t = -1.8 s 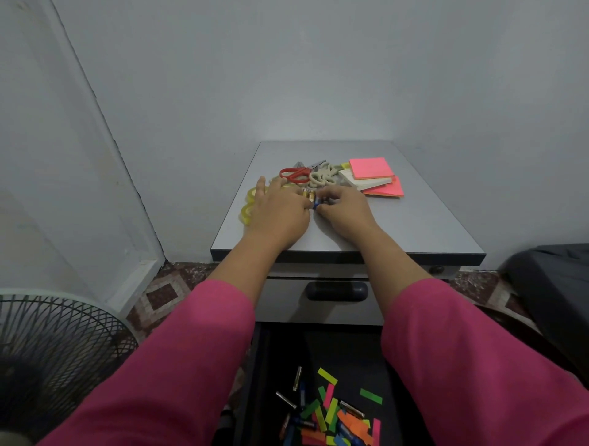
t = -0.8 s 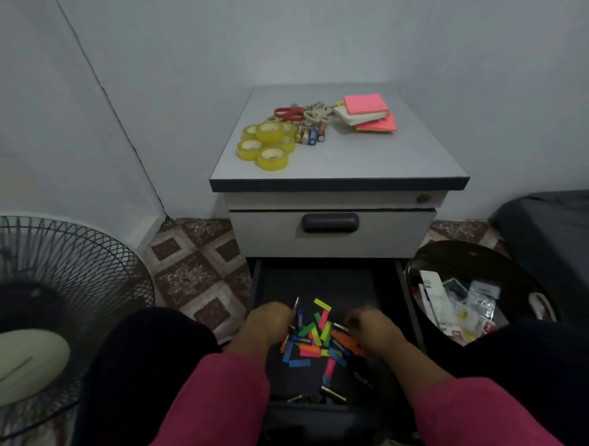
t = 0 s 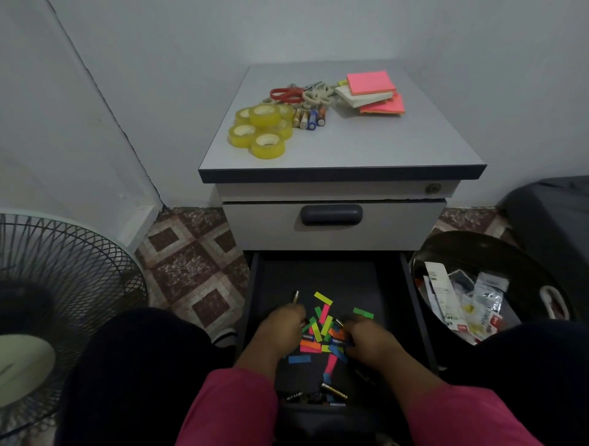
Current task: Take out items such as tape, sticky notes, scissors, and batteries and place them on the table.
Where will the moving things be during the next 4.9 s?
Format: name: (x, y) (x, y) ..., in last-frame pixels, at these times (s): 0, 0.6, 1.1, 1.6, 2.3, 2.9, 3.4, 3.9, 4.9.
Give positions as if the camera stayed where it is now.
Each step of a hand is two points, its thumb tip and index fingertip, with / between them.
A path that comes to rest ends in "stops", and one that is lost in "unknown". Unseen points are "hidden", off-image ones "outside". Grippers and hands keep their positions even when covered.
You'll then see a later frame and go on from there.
orange and blue battery pair: hidden hidden (301, 158) (300, 147) (299, 133) stops
blue and gold battery pair: (339, 332) (335, 316) (343, 177) (329, 142) (320, 142) (320, 135) (316, 133) stops
left hand: (294, 324)/(302, 317) (309, 311)/(302, 308) (304, 155)/(301, 155) (308, 129)/(304, 114) (297, 142)/(298, 146) (312, 146)/(304, 152) (317, 144)/(303, 150) (318, 142)/(304, 152) (300, 250)/(296, 258)
right hand: (343, 341)/(338, 326) (334, 325)/(339, 318) (338, 192)/(341, 186) (340, 137)/(339, 133) (321, 146)/(320, 132) (320, 142)/(322, 122) (323, 143)/(321, 124) (324, 144)/(322, 122) (339, 249)/(332, 243)

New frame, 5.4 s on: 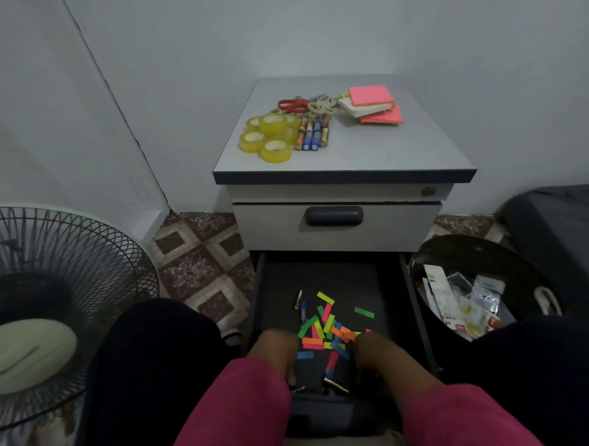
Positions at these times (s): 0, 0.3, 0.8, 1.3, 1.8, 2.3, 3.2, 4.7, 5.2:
blue and gold battery pair: hidden hidden hidden hidden hidden (306, 308) (316, 247) (337, 149) (340, 149)
gold and black battery pair: hidden hidden hidden hidden hidden (332, 330) (345, 255) (353, 137) (340, 129)
right hand: (350, 352)/(346, 333) (351, 350)/(353, 345) (333, 376)/(338, 365) (326, 370)/(323, 364) (322, 380)/(318, 367) (332, 336)/(332, 335) (344, 263)/(343, 259) (360, 132)/(354, 130) (354, 129)/(350, 119)

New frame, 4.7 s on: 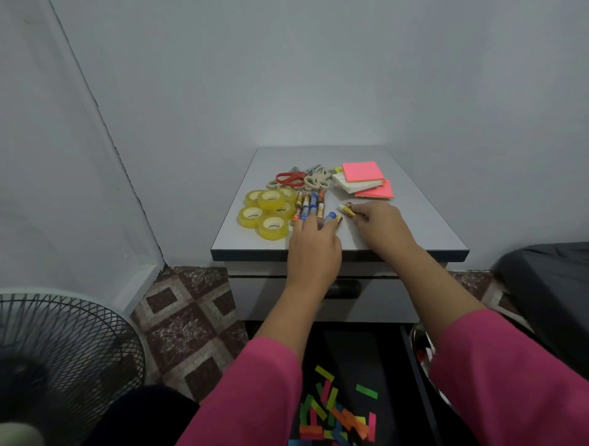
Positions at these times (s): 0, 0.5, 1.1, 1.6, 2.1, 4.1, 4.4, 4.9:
gold and black battery pair: (348, 210) (335, 201) (331, 200) stops
left hand: (325, 234)/(328, 223) (330, 233)/(329, 221) (336, 228)/(336, 229) (337, 228)/(337, 225) (334, 229)/(334, 228) outside outside outside
right hand: (355, 210)/(349, 205) (348, 206)/(344, 196) (349, 202)/(337, 196) (345, 207)/(336, 197) (344, 207)/(336, 199) outside/(349, 437) outside outside/(360, 441)

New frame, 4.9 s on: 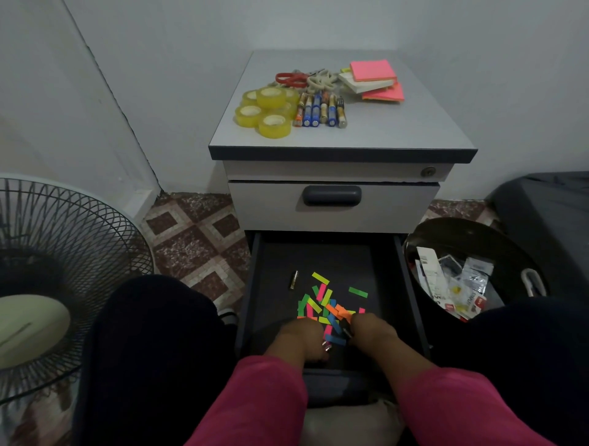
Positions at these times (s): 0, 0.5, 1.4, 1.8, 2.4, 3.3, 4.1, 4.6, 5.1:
bunch of gold and orange batteries: (327, 346) (316, 307) (307, 296) (312, 232) (310, 135) (308, 134) (306, 136) (302, 135) (302, 133)
silver and orange battery: (346, 327) (345, 318) (338, 299) (333, 239) (330, 142) (326, 139) (316, 136) stops
left hand: (324, 351)/(315, 341) (315, 309)/(309, 314) (300, 298)/(300, 298) (320, 236)/(319, 241) (304, 129)/(296, 135) (313, 126)/(298, 114) (294, 126)/(294, 130) (290, 135)/(292, 138) (292, 134)/(293, 138)
right hand: (349, 333)/(350, 328) (342, 323)/(346, 322) (338, 299)/(338, 301) (338, 244)/(336, 236) (329, 133)/(331, 142) (329, 134)/(331, 129) (321, 131)/(325, 124) stops

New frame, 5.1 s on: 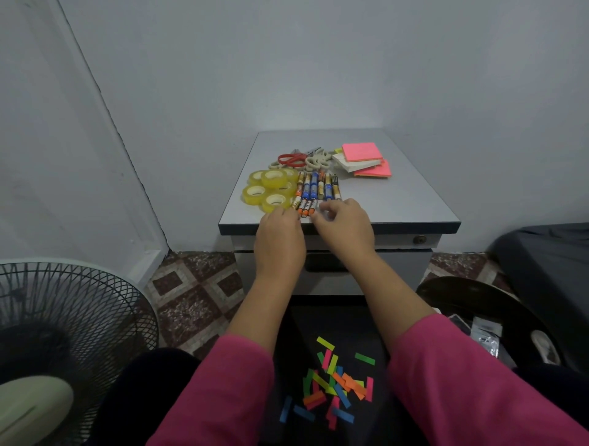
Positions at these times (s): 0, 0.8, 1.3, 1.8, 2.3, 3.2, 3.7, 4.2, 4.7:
pile of multicolored sticky tabs: (331, 383) (331, 383) (333, 385) (337, 367) (344, 374) (338, 392) (338, 381) stops
left hand: (292, 214)/(294, 216) (313, 351)/(301, 337) (318, 440)/(297, 366) (325, 360)/(324, 341) (336, 356)/(343, 335) (331, 430)/(308, 367) (336, 401)/(321, 370) (317, 396)/(318, 382) (315, 382)/(318, 381)
right hand: (317, 208)/(322, 198) (353, 353)/(352, 340) (352, 426)/(376, 353) (341, 397)/(348, 356) (339, 412)/(360, 372) (337, 421)/(354, 356) (343, 386)/(346, 379) (352, 380)/(347, 380) (357, 372)/(353, 378)

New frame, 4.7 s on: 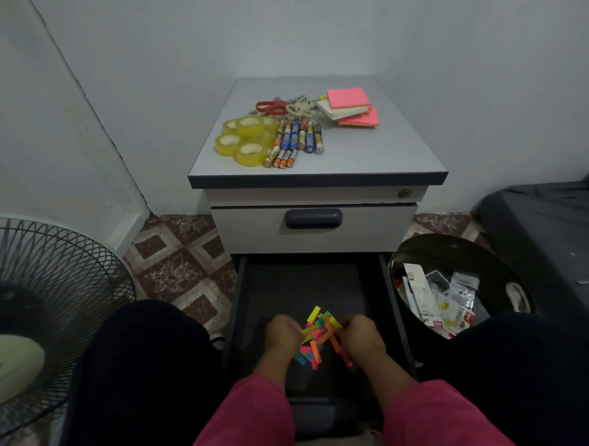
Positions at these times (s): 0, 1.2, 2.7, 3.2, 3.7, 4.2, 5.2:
pile of multicolored sticky tabs: (319, 336) (328, 325) (315, 327) stops
left hand: (297, 335)/(300, 334) (358, 134)/(359, 132) (307, 347)/(293, 323) (302, 348)/(300, 326) (298, 337)/(299, 337) (291, 329)/(295, 324) (302, 353)/(299, 342)
right hand: (337, 325)/(333, 330) (373, 139)/(376, 141) (331, 336)/(333, 314) (325, 335)/(329, 324) (328, 334)/(331, 332) (344, 322)/(338, 319) (340, 348)/(337, 345)

